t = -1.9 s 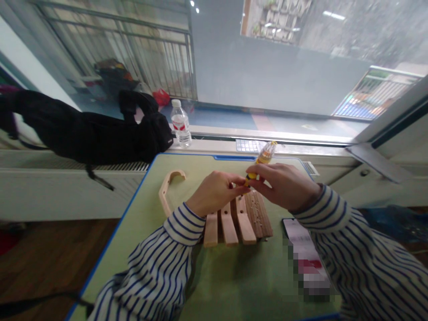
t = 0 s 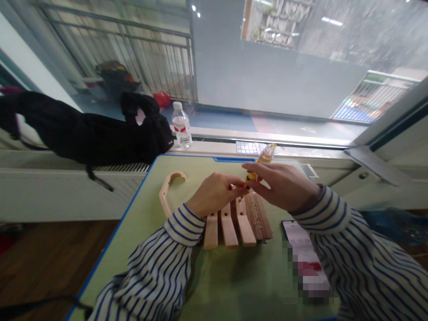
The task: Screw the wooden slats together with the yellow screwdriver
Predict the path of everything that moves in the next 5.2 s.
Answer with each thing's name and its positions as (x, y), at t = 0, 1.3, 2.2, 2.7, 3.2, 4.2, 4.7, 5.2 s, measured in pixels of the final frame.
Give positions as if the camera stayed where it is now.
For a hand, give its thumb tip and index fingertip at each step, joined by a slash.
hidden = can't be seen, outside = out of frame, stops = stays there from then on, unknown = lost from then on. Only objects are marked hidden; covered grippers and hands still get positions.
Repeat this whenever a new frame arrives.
left hand: (248, 190)/(248, 190) (252, 192)/(252, 187) (251, 191)/(254, 189) (250, 190)/(256, 186) (250, 191)/(252, 190) stops
right hand: (252, 184)/(244, 169) (250, 185)/(250, 178) (254, 184)/(250, 176) (253, 184)/(251, 178) (250, 185)/(248, 177) (251, 184)/(247, 176) (250, 185)/(249, 177) (254, 185)/(244, 170)

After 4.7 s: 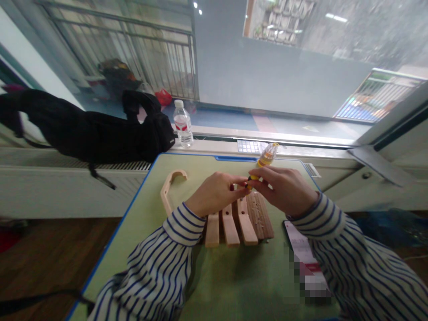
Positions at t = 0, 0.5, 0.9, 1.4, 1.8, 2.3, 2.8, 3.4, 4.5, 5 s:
right hand: (251, 184)/(250, 176) (256, 184)/(246, 169) (254, 184)/(248, 175) (254, 183)/(251, 175) (253, 184)/(250, 175) (255, 186)/(245, 176) (254, 184)/(250, 176) (255, 183)/(252, 175) stops

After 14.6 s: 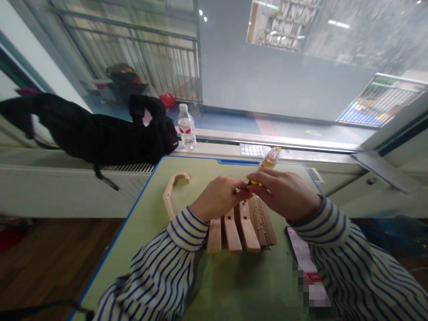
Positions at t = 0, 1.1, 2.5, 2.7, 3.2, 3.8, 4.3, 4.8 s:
right hand: (253, 187)/(248, 181) (249, 189)/(243, 173) (247, 186)/(249, 183) (248, 190)/(244, 176) (252, 188)/(248, 181) (251, 186)/(252, 179) (251, 191)/(245, 175) (253, 191)/(248, 182)

